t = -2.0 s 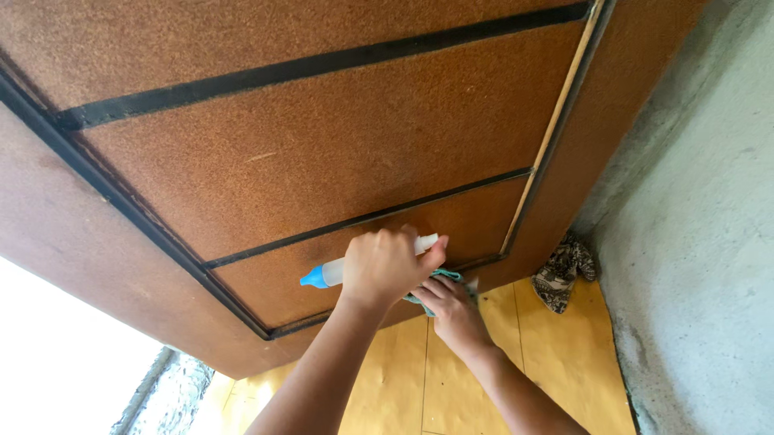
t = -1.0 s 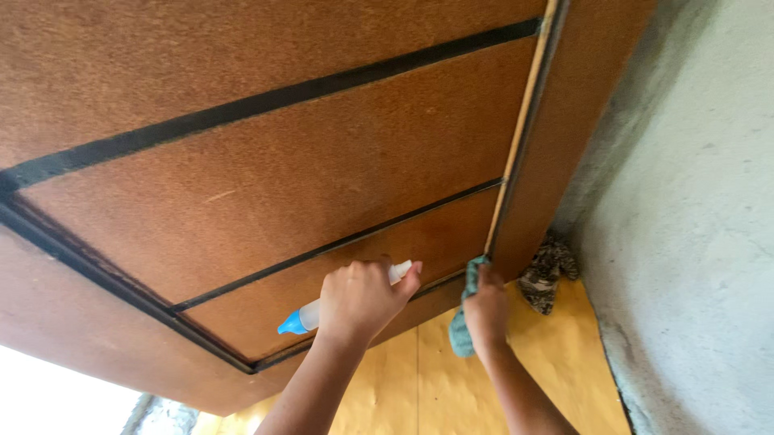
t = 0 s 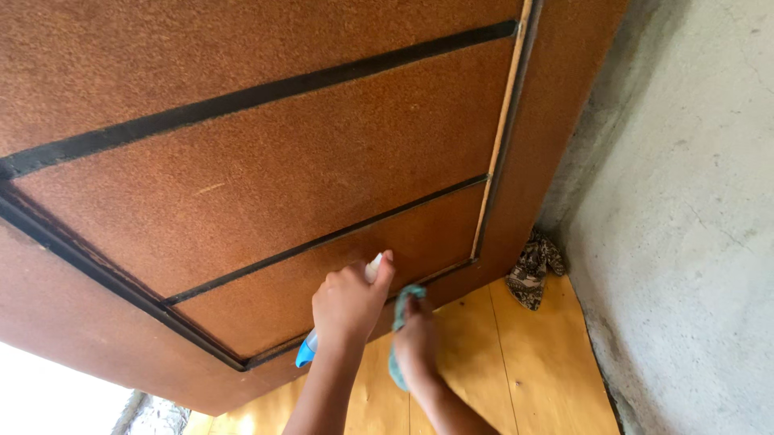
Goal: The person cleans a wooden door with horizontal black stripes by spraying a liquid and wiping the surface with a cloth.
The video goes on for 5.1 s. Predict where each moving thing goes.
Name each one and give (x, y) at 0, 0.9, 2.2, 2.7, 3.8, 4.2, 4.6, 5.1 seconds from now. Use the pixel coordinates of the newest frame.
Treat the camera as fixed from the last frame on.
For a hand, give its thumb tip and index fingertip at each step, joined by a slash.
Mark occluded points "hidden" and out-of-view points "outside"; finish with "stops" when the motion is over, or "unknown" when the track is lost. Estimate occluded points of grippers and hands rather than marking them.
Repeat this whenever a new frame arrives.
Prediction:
small spray bottle with blue end: (341, 307) (338, 285) (325, 266) (295, 292) (231, 298) (256, 284) (283, 281) (301, 272)
green cleaning cloth: (404, 332) (412, 268) (443, 207) (461, 211) (380, 223) (322, 248) (423, 233) (415, 235)
left hand: (389, 259)/(367, 283) (382, 233)/(363, 259) (355, 231)/(341, 255) (316, 253)/(309, 285) (236, 267)/(249, 292) (264, 255)/(271, 271) (294, 253)/(296, 280) (311, 249)/(314, 271)
right hand: (407, 306)/(404, 298) (408, 268)/(412, 244) (442, 215)/(432, 192) (459, 217)/(448, 187) (376, 242)/(364, 217) (311, 272)/(289, 250) (444, 211)/(460, 192) (410, 254)/(403, 213)

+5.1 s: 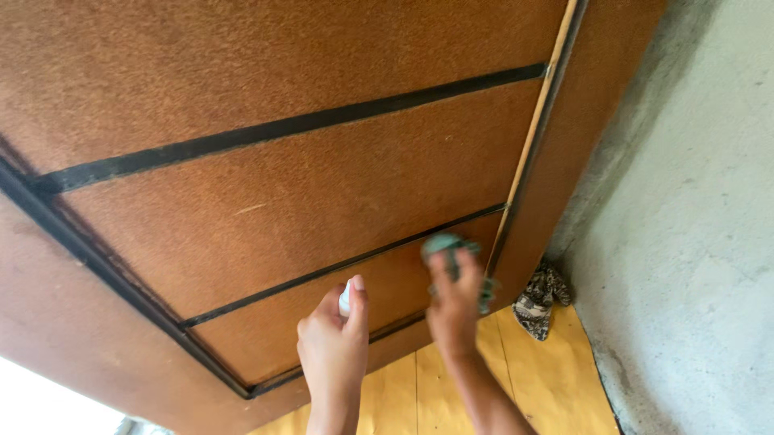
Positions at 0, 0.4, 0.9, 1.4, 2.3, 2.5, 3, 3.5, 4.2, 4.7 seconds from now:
small spray bottle with blue end: (345, 303) (373, 293) (375, 303) (370, 315) (306, 320) (295, 322) (272, 338) (212, 362) (124, 411) (101, 401)
green cleaning cloth: (455, 266) (458, 260) (501, 271) (436, 343) (342, 347) (408, 303) (341, 324) (294, 277) (280, 312) (217, 307)
left hand: (358, 280)/(356, 301) (388, 273)/(380, 300) (391, 285)/(384, 313) (384, 295)/(379, 323) (313, 297)/(319, 322) (302, 299)/(310, 329) (277, 314)/(285, 328) (211, 339)/(228, 355) (120, 385)/(150, 407) (102, 375)/(134, 416)
right hand: (448, 285)/(444, 243) (437, 287)/(441, 240) (484, 301)/(498, 259) (432, 367)/(428, 322) (347, 361)/(344, 322) (417, 315)/(422, 285) (345, 336)/(344, 311) (293, 299)/(283, 271) (292, 324)/(257, 309) (225, 326)/(193, 299)

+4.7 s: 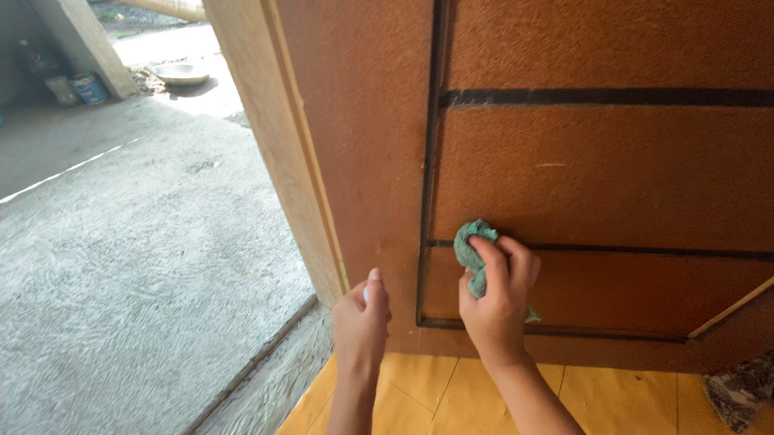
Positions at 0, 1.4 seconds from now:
small spray bottle with blue end: (366, 295) (329, 327)
green cleaning cloth: (479, 254) (398, 245)
left hand: (372, 277)/(381, 315) (331, 303)/(351, 338)
right hand: (471, 272)/(474, 241) (373, 271)/(349, 250)

